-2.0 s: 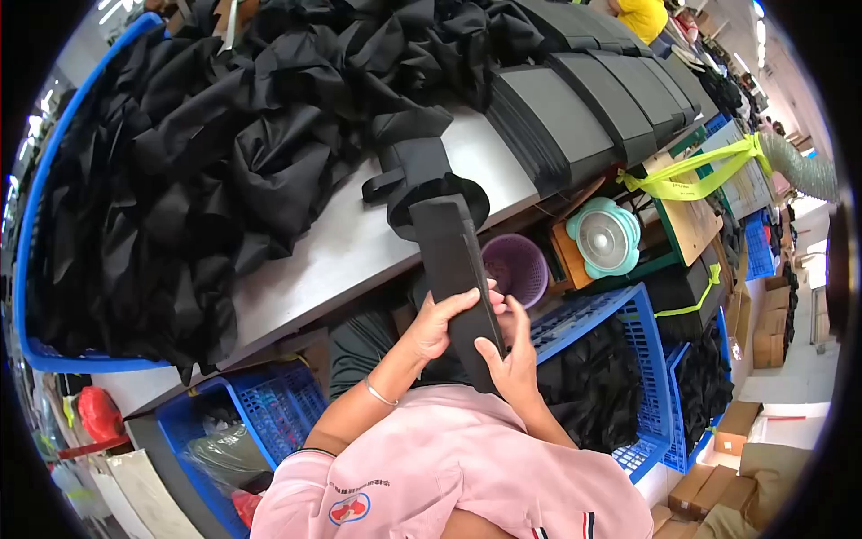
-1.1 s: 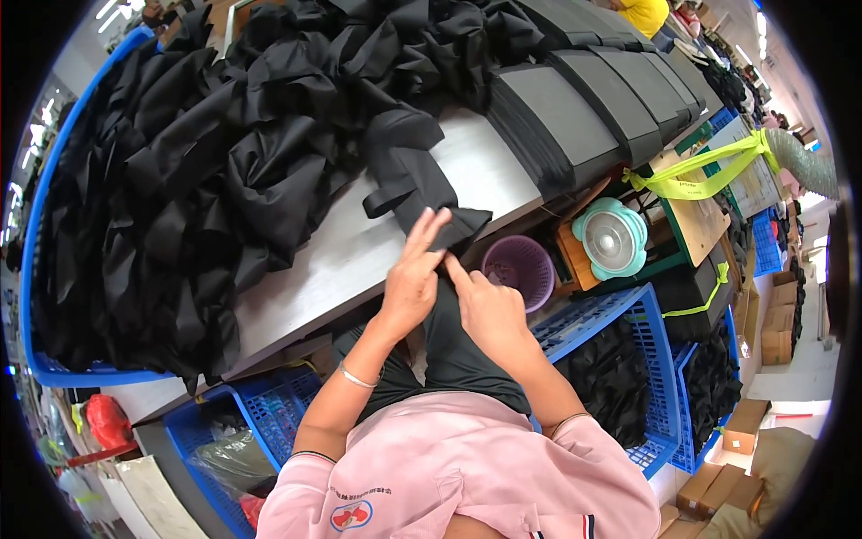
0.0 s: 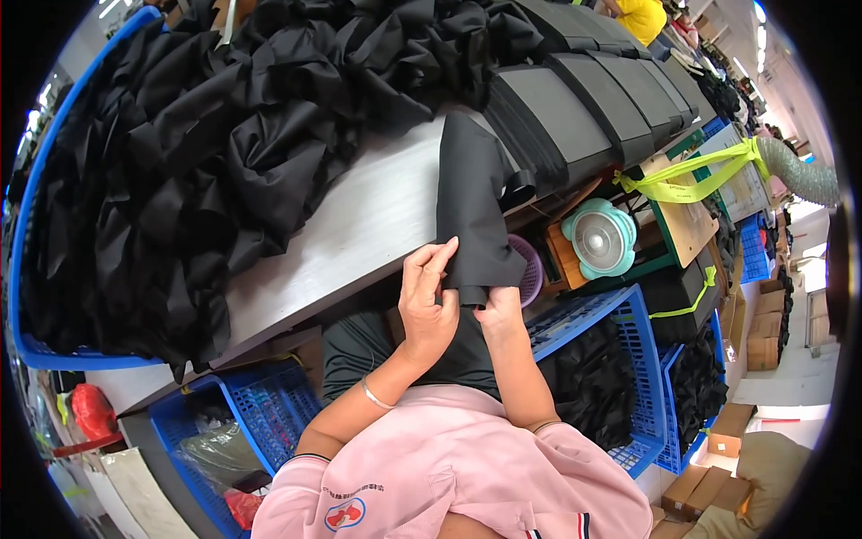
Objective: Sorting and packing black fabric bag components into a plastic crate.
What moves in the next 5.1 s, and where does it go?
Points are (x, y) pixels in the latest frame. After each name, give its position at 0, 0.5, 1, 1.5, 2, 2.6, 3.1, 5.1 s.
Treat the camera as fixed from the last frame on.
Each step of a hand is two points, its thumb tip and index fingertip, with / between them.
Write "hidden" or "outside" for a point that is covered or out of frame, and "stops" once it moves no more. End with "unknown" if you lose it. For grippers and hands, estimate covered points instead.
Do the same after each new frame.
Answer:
black fabric pouch with loop: (475, 209) (460, 217) (445, 205) (454, 194) (446, 218) (434, 264) (491, 314) hidden
left hand: (442, 287)/(455, 240) (449, 302)/(454, 254) (397, 281)/(394, 253) (431, 288)/(439, 282) (410, 289)/(402, 275) (393, 286)/(401, 287) (462, 317)/(462, 320) (399, 250)/(398, 227)
right hand: (487, 249)/(475, 236) (479, 245)/(467, 235) (446, 256)/(446, 229) (426, 275)/(426, 245) (413, 284)/(421, 284) (434, 343)/(436, 335) (524, 327)/(511, 314) (441, 269)/(440, 256)

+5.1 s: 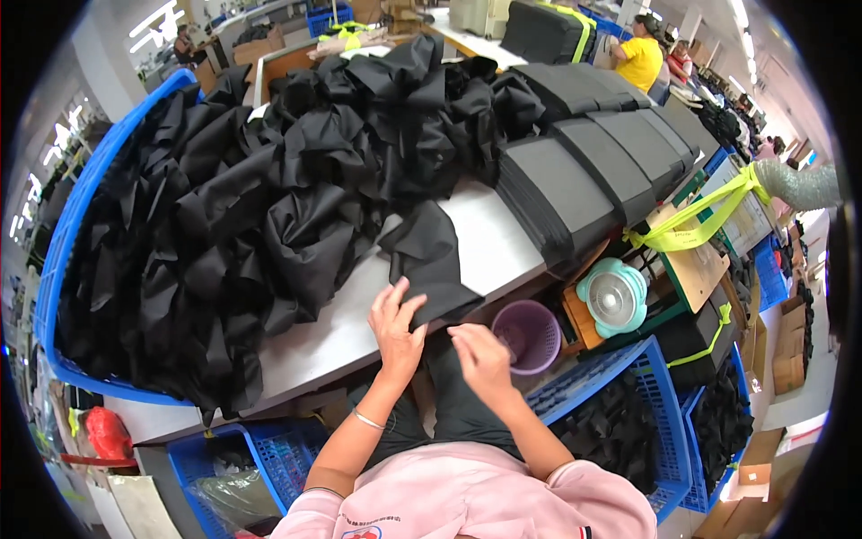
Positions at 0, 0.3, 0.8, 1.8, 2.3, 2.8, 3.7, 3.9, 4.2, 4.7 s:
black fabric pouch with loop: (428, 260) (434, 272) (463, 325) (391, 451) (467, 382) (447, 375) (422, 444) (400, 465) (472, 435) (399, 365)
left hand: (422, 322)/(421, 301) (457, 335)/(461, 323) (471, 364)/(477, 360) (272, 286)/(293, 290) (455, 422)/(450, 401) (416, 368)/(431, 369) (405, 425)/(410, 423) (343, 387)/(376, 391) (452, 435)/(469, 422) (471, 325)/(469, 313)
right hand: (459, 339)/(458, 327) (432, 321)/(435, 316) (463, 269)/(448, 269) (291, 360)/(287, 372) (340, 349)/(332, 357) (429, 363)/(420, 347) (444, 413)/(428, 396) (431, 439)/(410, 426) (415, 391)/(409, 386) (427, 386)/(422, 386)

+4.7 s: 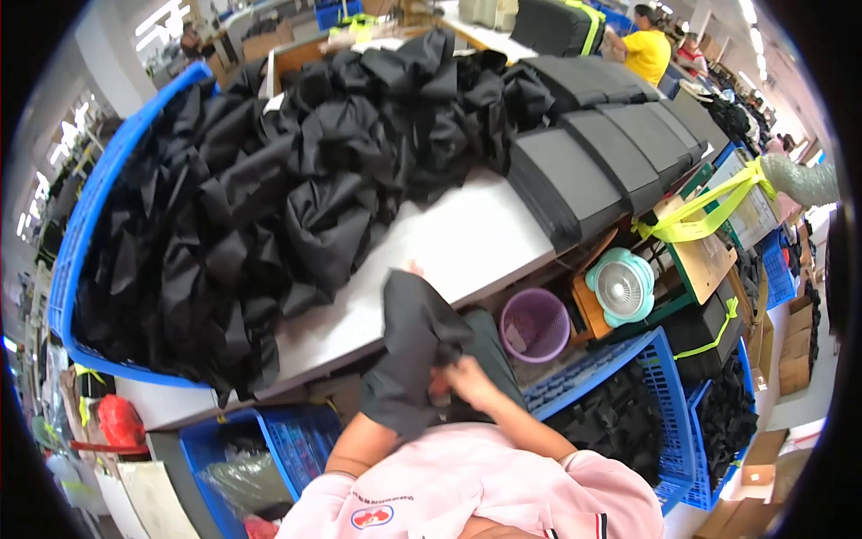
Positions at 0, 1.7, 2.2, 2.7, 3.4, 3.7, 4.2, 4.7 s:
black fabric pouch with loop: (412, 348) (413, 343) (441, 255) (445, 254) (444, 244) (453, 240) stops
dark gray stiffener panel: (571, 171) (571, 171) (571, 171) (571, 171) (571, 171) (571, 171) (571, 171) (484, 301)
left hand: (483, 308)/(481, 297) (431, 339)/(432, 321) (428, 309)/(430, 297) (404, 261)/(423, 262) (446, 278)/(442, 265) (425, 277)/(422, 264) (444, 312)/(438, 296) (469, 322)/(509, 298)
right hand: (439, 369)/(434, 370) (474, 339)/(467, 330) (505, 227)/(509, 220) (454, 291)/(453, 284) (462, 280)/(458, 274) (497, 261)/(499, 247) (574, 195)/(580, 191) (493, 366)/(498, 359)

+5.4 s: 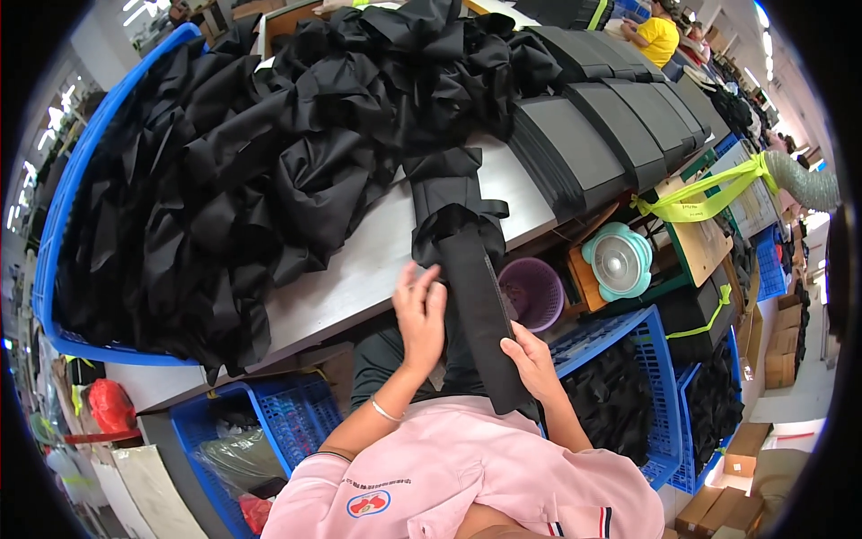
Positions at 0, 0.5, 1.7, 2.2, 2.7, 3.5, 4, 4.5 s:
black fabric pouch with loop: (453, 205) (468, 203) (483, 244) (491, 242) (475, 236) (460, 241) (455, 273) (570, 350)
left hand: (439, 289)/(432, 272) (451, 269)/(471, 237) (470, 315)/(477, 270) (473, 328)/(460, 276) (434, 305)/(443, 292) (431, 324)/(428, 324) (416, 286)/(422, 282) (511, 331)/(515, 331)
right hand: (506, 341)/(499, 321) (489, 318)/(490, 292) (502, 269)/(487, 257) (499, 263)/(487, 250) (459, 280)/(458, 266) (436, 306)/(444, 303) (512, 335)/(528, 321) (560, 366)/(551, 356)

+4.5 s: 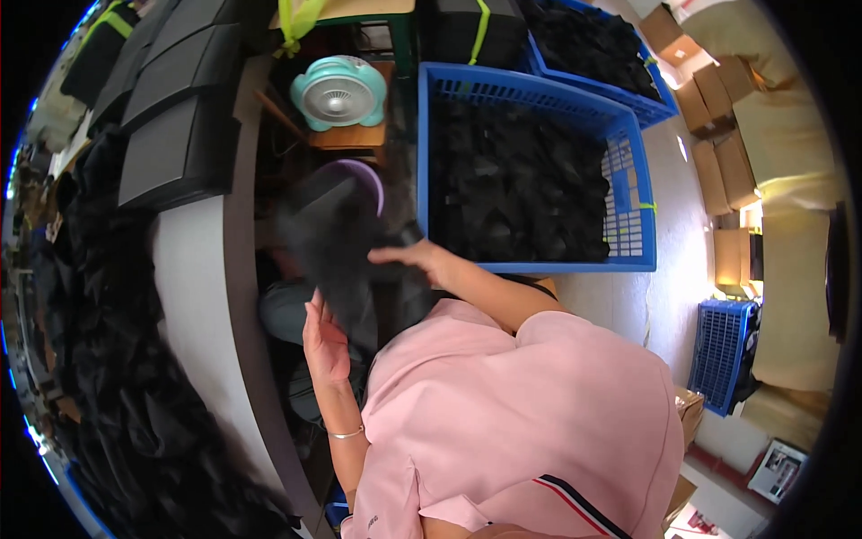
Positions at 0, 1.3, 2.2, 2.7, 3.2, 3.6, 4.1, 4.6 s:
black fabric pouch with loop: hidden hidden (204, 325) (211, 315) (272, 365) (271, 366) (234, 381) (253, 369)
left hand: (306, 304)/(322, 284) (307, 355)/(314, 338) (238, 340)/(226, 336) (275, 351)/(267, 347) (339, 388)/(340, 376) (320, 409)/(322, 395) (184, 399)/(196, 387) (217, 380)/(211, 371)
right hand: (375, 256)/(370, 250) (131, 286)/(131, 266) (262, 347)/(250, 345) (239, 349)/(224, 339) (244, 388)/(243, 384) (248, 376)/(242, 372) (270, 403)/(260, 402) (237, 363)/(212, 335)

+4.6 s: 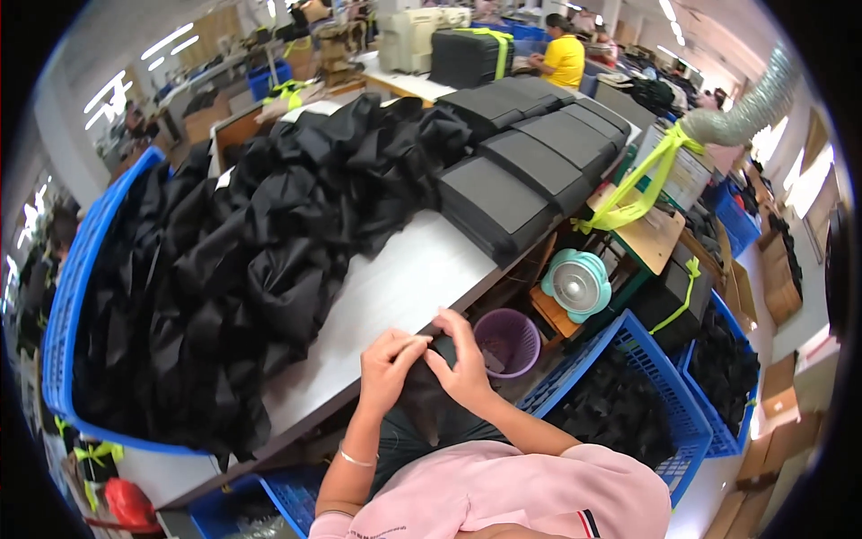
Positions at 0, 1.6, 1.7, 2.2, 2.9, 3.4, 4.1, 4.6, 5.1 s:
black fabric pouch with loop: (431, 367) (402, 391) (422, 384) (395, 364) (390, 302) (402, 291) (409, 286) (390, 291) (390, 299)
right hand: (431, 352)/(440, 321) (439, 336)/(433, 348) (444, 309)/(434, 322) (431, 338)/(429, 327) (459, 290)/(458, 286) (420, 314)/(410, 307) (446, 293)/(424, 286) (436, 293)/(436, 282) (503, 214)/(506, 211)

